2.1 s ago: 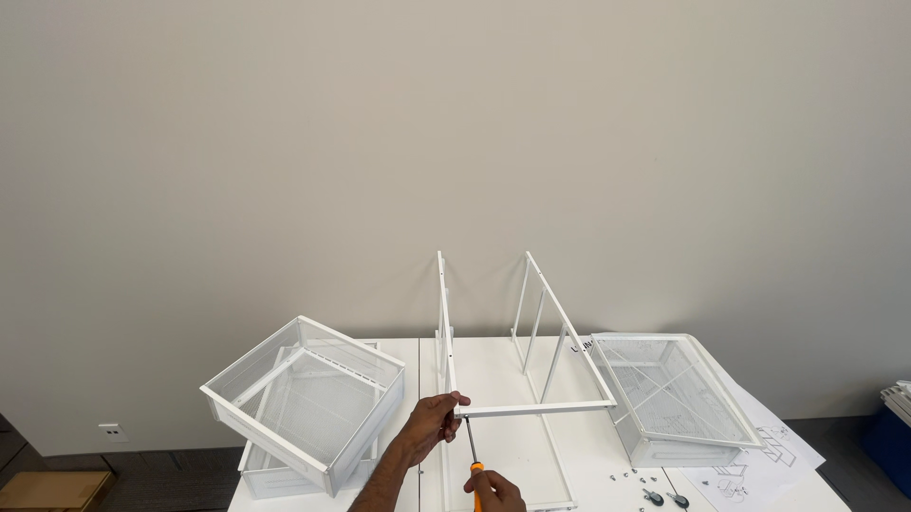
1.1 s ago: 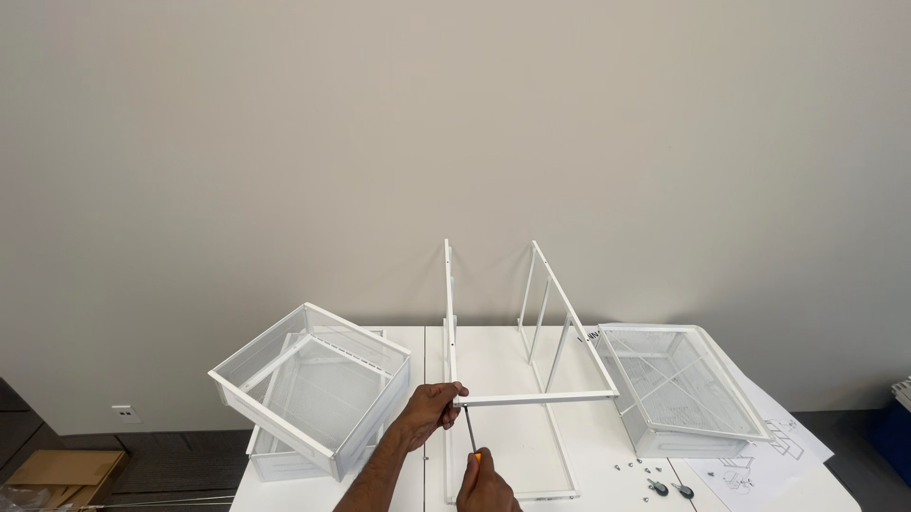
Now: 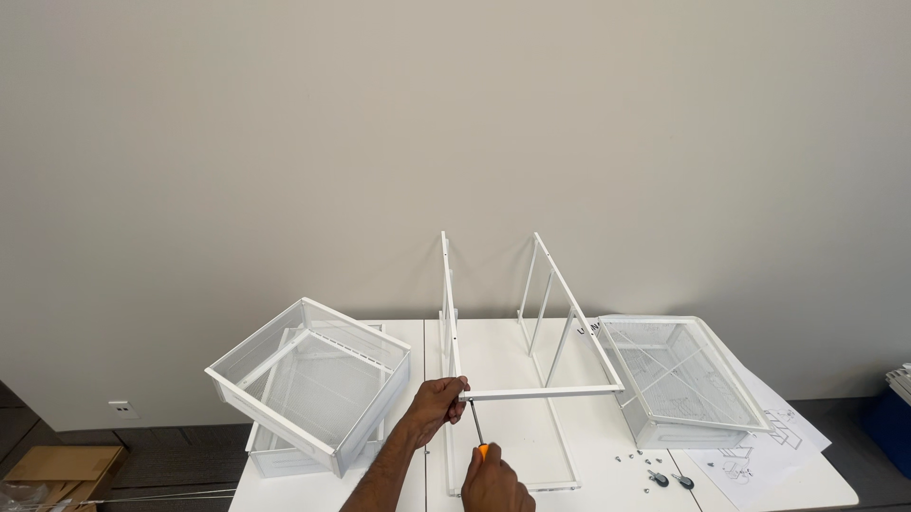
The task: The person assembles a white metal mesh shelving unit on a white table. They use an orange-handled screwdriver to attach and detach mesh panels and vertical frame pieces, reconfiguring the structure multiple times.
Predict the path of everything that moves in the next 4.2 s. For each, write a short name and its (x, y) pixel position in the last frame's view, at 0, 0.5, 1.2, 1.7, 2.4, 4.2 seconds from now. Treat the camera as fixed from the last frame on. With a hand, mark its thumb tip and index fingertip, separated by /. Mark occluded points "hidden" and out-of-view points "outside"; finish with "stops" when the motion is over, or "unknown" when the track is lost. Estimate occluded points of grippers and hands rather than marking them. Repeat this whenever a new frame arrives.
right hand: (479, 451)/(486, 462) (478, 443)/(459, 459) (483, 449)/(469, 459) (479, 458)/(489, 450) (474, 448)/(469, 459) (482, 442)/(464, 461)

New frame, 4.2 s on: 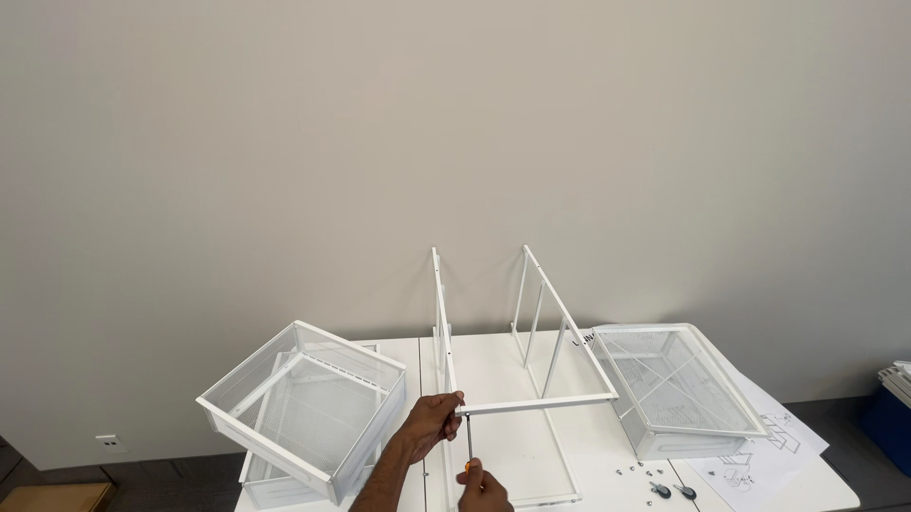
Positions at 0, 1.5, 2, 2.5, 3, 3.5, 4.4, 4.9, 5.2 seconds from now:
orange-handled screwdriver: (473, 464) (488, 466) (480, 468) (478, 467) (485, 466) (480, 468) (526, 503) outside outside
small silver screw: (467, 417) (470, 418) (468, 416) (468, 417) (469, 417) (471, 418) (498, 477) stops
left hand: (463, 394)/(462, 411) (464, 393)/(463, 409) (464, 393)/(462, 410) (463, 394)/(461, 411) (464, 393)/(462, 410) (465, 394)/(463, 411) (466, 398)/(465, 415) (459, 393)/(472, 410) (435, 446)/(449, 456)
right hand: (480, 462)/(463, 483) (480, 464)/(485, 470) (478, 460)/(461, 471) (488, 457)/(462, 483) (480, 469)/(482, 471) (469, 474)/(474, 467) (526, 489)/(508, 507) outside outside

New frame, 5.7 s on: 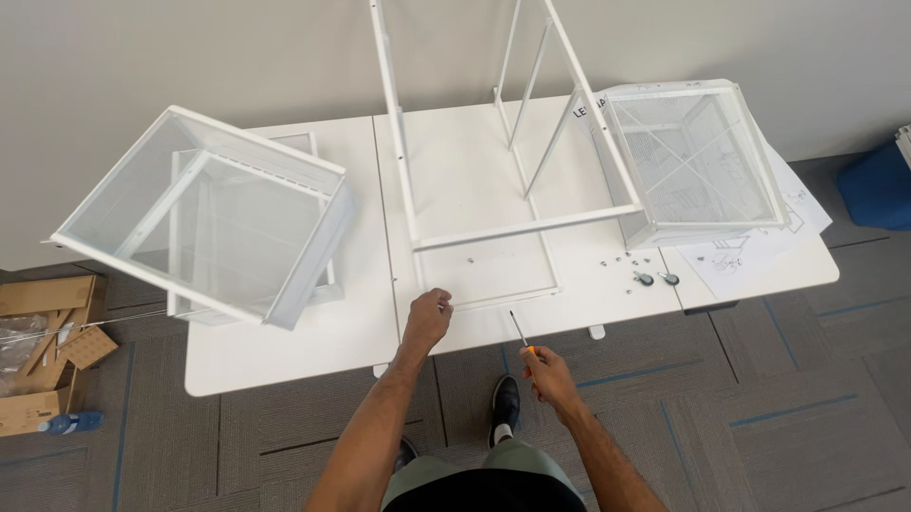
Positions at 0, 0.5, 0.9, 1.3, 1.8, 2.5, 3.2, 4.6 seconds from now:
orange-handled screwdriver: (528, 347) (557, 317) (539, 318) (530, 330) (520, 356) (541, 391) (541, 398) (475, 408)
white metal shelving frame: (477, 171) (477, 171) (477, 171) (477, 171) (477, 171) (477, 171) (485, 178) (495, 210)
left hand: (449, 308)/(449, 299) (466, 278)/(464, 275) (401, 278)/(400, 275) (378, 298)/(375, 289) (387, 309)/(388, 299) (431, 331)/(433, 302) (450, 345)/(465, 321) (448, 349)/(441, 356)
right hand: (521, 351)/(523, 356) (554, 320)/(553, 328) (535, 323)/(535, 329) (528, 333)/(529, 338) (518, 356)/(511, 364) (537, 387)/(535, 392) (537, 394)/(535, 403) (477, 404)/(465, 425)

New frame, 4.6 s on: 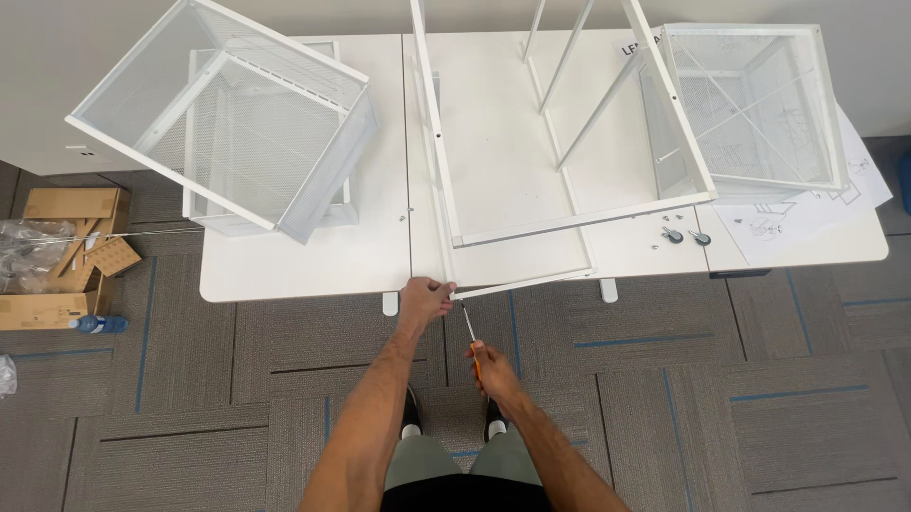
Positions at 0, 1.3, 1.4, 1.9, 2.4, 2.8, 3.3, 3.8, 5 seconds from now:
orange-handled screwdriver: (475, 346) (469, 342) (473, 340) (467, 343) (457, 349) (463, 346) (467, 341) stops
left hand: (454, 286)/(447, 293) (453, 286)/(443, 267) stops
right hand: (479, 342)/(464, 361) (464, 339)/(462, 349) (467, 338)/(467, 349) (466, 341)/(457, 359) (456, 339)/(443, 344) (454, 346)/(452, 357) (469, 332)/(455, 350) (465, 344)/(457, 354) (469, 347)/(468, 357)

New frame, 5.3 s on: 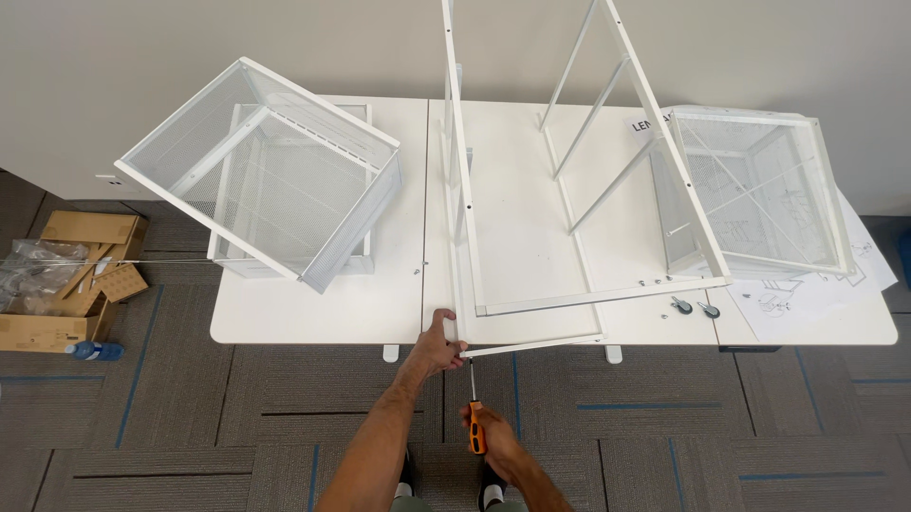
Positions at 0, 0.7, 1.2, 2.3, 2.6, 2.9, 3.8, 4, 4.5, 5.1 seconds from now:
left hand: (464, 345)/(455, 321) (463, 346)/(454, 321) (462, 348)/(453, 316) (465, 349)/(451, 304) stops
right hand: (478, 402)/(459, 412) (477, 403)/(479, 413) (470, 407)/(466, 416) (474, 405)/(462, 415) (464, 409)/(457, 410) (480, 402)/(477, 407) (479, 397)/(472, 412) (482, 398)/(469, 413) (474, 401)/(475, 412) (474, 402)/(479, 404)

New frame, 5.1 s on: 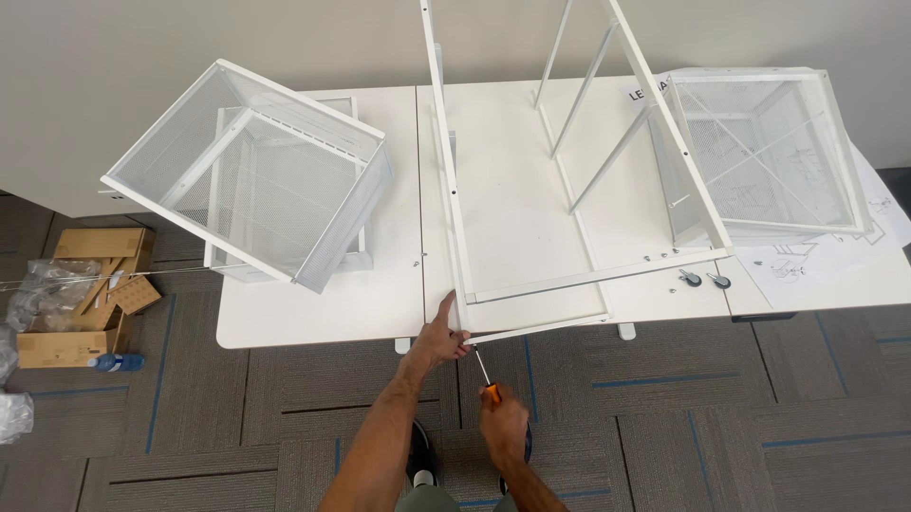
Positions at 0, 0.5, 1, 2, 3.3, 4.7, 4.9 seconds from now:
right hand: (482, 389)/(488, 390) (492, 384)/(471, 400) (482, 389)/(485, 397) (482, 388)/(469, 403) (468, 390)/(464, 396) (483, 389)/(471, 393) (482, 390)/(485, 391)

